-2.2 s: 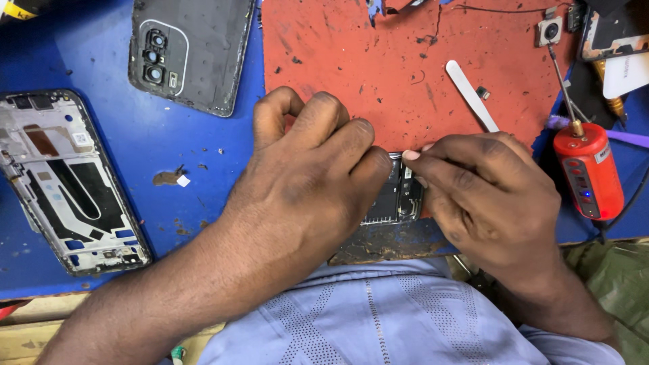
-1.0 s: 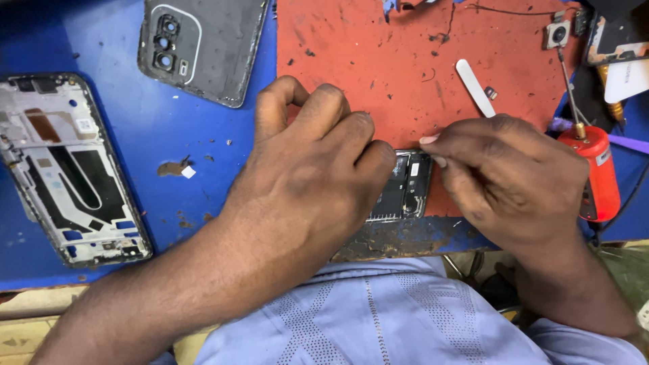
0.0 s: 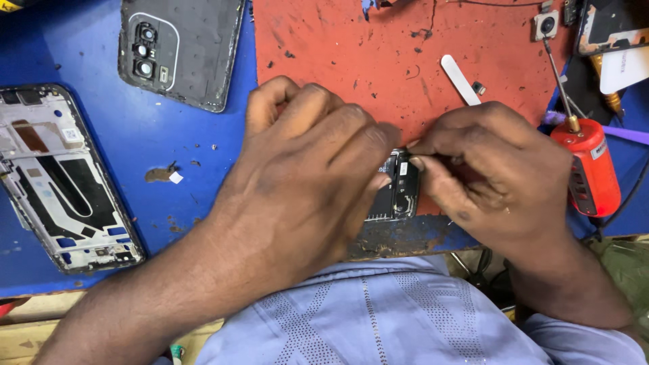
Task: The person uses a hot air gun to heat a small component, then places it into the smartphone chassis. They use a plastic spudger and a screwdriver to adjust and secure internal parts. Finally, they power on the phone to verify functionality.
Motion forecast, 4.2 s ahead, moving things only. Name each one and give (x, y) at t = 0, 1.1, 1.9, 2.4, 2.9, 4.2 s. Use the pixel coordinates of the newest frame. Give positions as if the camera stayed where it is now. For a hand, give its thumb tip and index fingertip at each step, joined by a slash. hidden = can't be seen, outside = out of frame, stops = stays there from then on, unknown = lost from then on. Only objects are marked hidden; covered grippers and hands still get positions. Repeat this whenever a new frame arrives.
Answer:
silver tweezers: (464, 86) (464, 86) (464, 86) (480, 103) (546, 88) (519, 118)
thin black antenna cable: (461, 169) (478, 167) (482, 160) (468, 162) stops
left hand: (375, 183)/(390, 152) (373, 190)/(397, 162) (379, 194)/(397, 148) (382, 193)/(389, 161) (353, 196)/(372, 169) (354, 191)/(372, 159)
right hand: (421, 155)/(427, 143) (424, 155)/(429, 144) (422, 162)/(431, 142) (481, 126)/(495, 85) (590, 81)/(583, 67) (470, 128)/(519, 111)

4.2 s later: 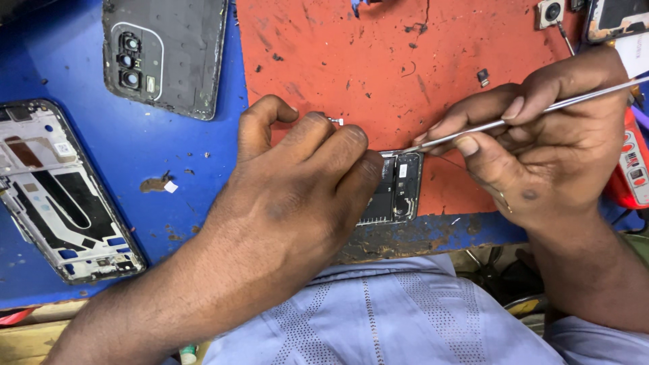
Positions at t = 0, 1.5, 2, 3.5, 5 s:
silver tweezers: (527, 115) (545, 117) (451, 201) (400, 209) (357, 215)
open smartphone chassis with battery: (365, 191) (319, 197) (363, 195) (299, 201) (306, 206)
left hand: (347, 195)/(365, 162) (387, 176)/(409, 146) (356, 179)/(362, 170) (299, 253)/(253, 187) (293, 249)/(251, 182)
right hand: (473, 126)/(526, 107) (575, 111)/(557, 110) (432, 194)/(419, 150) (398, 180)/(375, 163) (353, 172)/(326, 162)

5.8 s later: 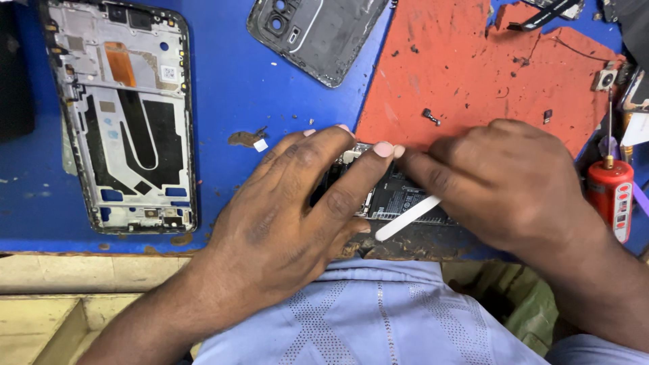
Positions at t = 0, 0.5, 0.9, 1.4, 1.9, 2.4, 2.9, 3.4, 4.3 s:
silver tweezers: (420, 209) (446, 135) (436, 130) (442, 131) (443, 122) (599, 183) (517, 255) (479, 253) (478, 273)
open smartphone chassis with battery: (390, 191) (397, 193) (393, 189) (398, 187) (396, 189) (410, 188) (416, 176) (406, 178) (396, 178)
left hand: (367, 228)/(389, 145) (368, 230)/(390, 151) (369, 226)/(387, 151) (361, 217)/(383, 167) (374, 231)/(381, 169) (373, 237)/(380, 172) (414, 230)/(430, 178) (426, 221)/(452, 169) (429, 208)/(465, 175)
right hand: (434, 181)/(413, 159) (425, 148)/(440, 130) (423, 145)/(445, 136) (432, 146)/(449, 138) (436, 145)/(445, 137) outside/(581, 183) (502, 224)/(506, 187) (457, 217)/(468, 188) (455, 225)/(461, 212)

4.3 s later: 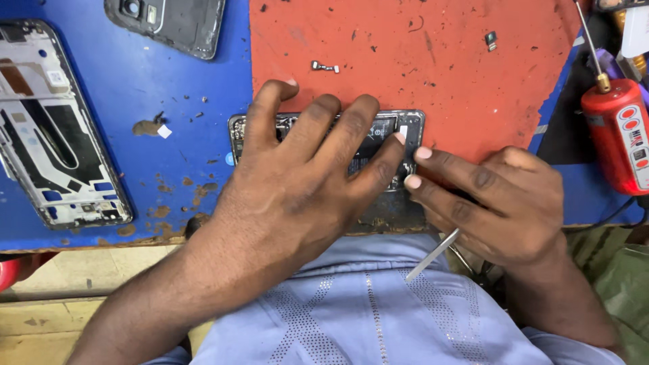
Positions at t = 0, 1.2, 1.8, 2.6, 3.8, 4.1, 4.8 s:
silver tweezers: (443, 245) (433, 254) (434, 246) (438, 226) (437, 214) (444, 205) (438, 207)
left hand: (362, 178)/(394, 134) (366, 189)/(373, 164) (372, 179)/(397, 143) (375, 182)/(402, 143) (370, 189)/(389, 149) (364, 188)/(384, 155) (360, 195)/(361, 170)
right hand: (418, 193)/(412, 178) (422, 196)/(416, 180) (419, 192)/(412, 172) (427, 179)/(419, 154) (434, 172)/(419, 140) (429, 167)/(411, 125) (436, 140)/(411, 127)

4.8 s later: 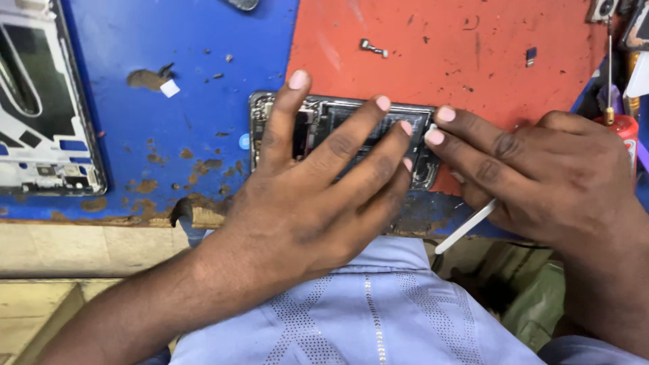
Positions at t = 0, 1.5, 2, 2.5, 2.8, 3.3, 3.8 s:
silver tweezers: (475, 220) (459, 210) (480, 221) (556, 196) (523, 180) (520, 177) (530, 185)
open smartphone chassis with battery: (343, 140) (341, 145) (346, 141) (351, 151) (348, 155) (358, 149) (370, 152)
left hand: (379, 199)/(383, 172) (395, 212)/(396, 189) (391, 206)/(403, 178) (393, 191)/(430, 159) (408, 182)/(438, 148) (421, 191)/(451, 138) (431, 190)/(460, 132)
right hand: (460, 151)/(439, 134) (451, 149)/(430, 122) (466, 139)/(477, 139) (526, 169)/(548, 160) (509, 179)/(535, 181) (513, 179)/(533, 172) outside

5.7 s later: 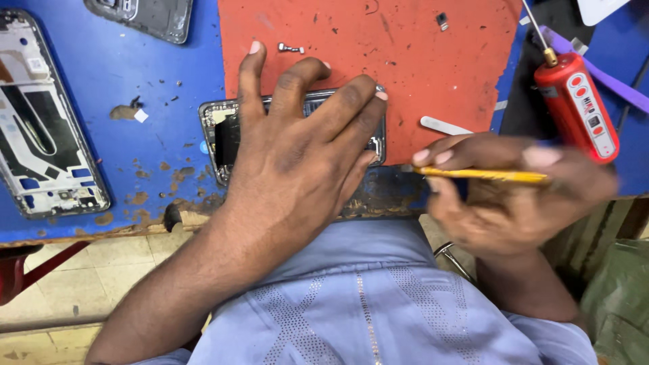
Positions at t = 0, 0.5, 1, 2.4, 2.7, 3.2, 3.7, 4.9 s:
yellow precision screwdriver: (479, 174) (444, 183) (411, 172) (465, 179) (437, 179) (402, 174) (400, 169) (382, 158)
left hand: (368, 158)/(375, 103) (370, 157)/(377, 99) (371, 156)/(382, 95) (373, 141)/(382, 92) (376, 143)/(382, 93) (372, 144)/(382, 93) (373, 144)/(387, 86) (367, 138)/(386, 63)
right hand: (443, 163)/(525, 141) (411, 165)/(479, 171) (400, 193)/(422, 174) (425, 172)/(472, 166) (407, 171)/(456, 168) (393, 188)/(433, 178) (401, 187)/(417, 179) (402, 187)/(410, 178)

